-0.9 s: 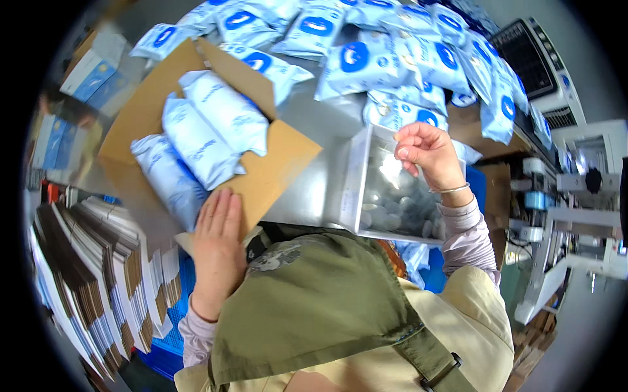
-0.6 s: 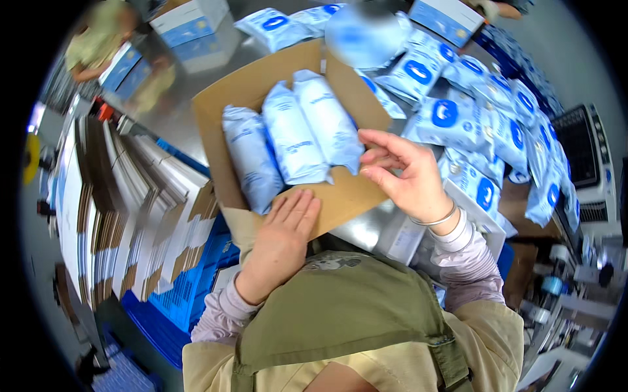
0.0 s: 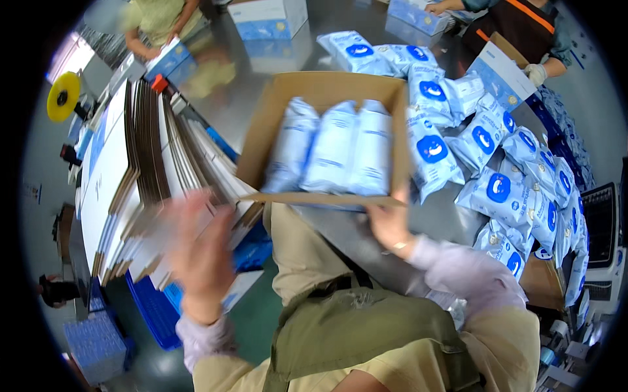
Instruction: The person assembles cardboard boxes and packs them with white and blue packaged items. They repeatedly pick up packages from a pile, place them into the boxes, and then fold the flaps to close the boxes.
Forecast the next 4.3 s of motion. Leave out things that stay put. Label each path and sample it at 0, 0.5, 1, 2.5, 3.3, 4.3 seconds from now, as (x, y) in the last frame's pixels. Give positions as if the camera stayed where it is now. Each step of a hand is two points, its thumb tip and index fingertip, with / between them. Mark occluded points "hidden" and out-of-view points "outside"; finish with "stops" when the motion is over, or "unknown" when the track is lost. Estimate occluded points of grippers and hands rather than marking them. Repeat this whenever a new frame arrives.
cardboard box filled with wipe packs: (329, 140) (200, 58) stops
white tray of translucent discs: (470, 295) (470, 295) (468, 300) (429, 242) (493, 286) (465, 268)
white and blue wipe pack: (432, 157) (416, 152) stops
white and blue wipe pack: (495, 195) (495, 195) (493, 212) (497, 209) (497, 209) hidden
left hand: (219, 227)/(217, 205) (141, 212)/(119, 198) (419, 319)/(436, 305) (385, 273)/(394, 245) (452, 280)/(466, 277) (134, 179)/(106, 174)
right hand: (360, 192)/(385, 160) (401, 154)/(394, 120) (489, 225)/(499, 195) (512, 143)/(516, 144) (533, 295)/(539, 287) (496, 244)/(498, 241)

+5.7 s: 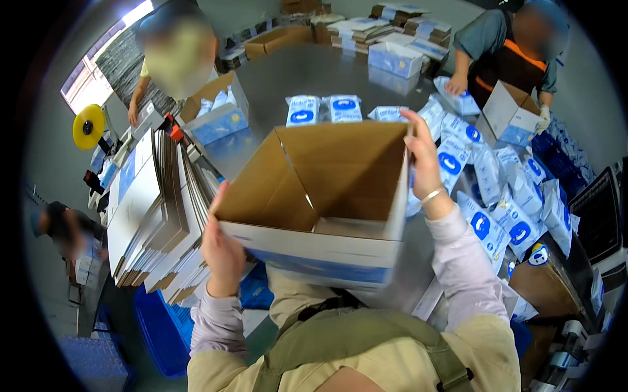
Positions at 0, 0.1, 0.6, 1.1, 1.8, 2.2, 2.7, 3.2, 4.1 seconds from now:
white and blue folding cardboard box: (314, 201) (338, 205) (360, 220) (311, 199) (294, 193) (310, 193) (323, 186) (284, 163) (284, 163)
white and blue wipe pack: (394, 185) (394, 185) (394, 185) (394, 185) (394, 185) (407, 167) (291, 209) (263, 178) (263, 178)
white and blue wipe pack: (450, 164) (450, 164) (450, 164) (450, 164) (450, 164) (450, 164) (450, 164) (440, 168) (423, 124)
white and blue wipe pack: (390, 115) (390, 115) (390, 115) (390, 115) (390, 115) (390, 115) (390, 115) (390, 115) (352, 117)
left hand: (209, 216)/(236, 196) (259, 257)/(292, 234) (278, 234)/(294, 233) (302, 263)/(303, 248) (236, 187)/(243, 152) (257, 181)/(264, 151) (260, 147)/(262, 141) (384, 189)/(390, 163) (342, 152)/(311, 98)
right hand: (400, 147)/(401, 116) (364, 161)/(371, 113) (396, 254)/(397, 197) (376, 190)/(380, 162) (350, 211)/(362, 208) (408, 177)/(419, 141) (315, 219)/(300, 201) (415, 173)/(430, 162) (434, 168)/(444, 98)

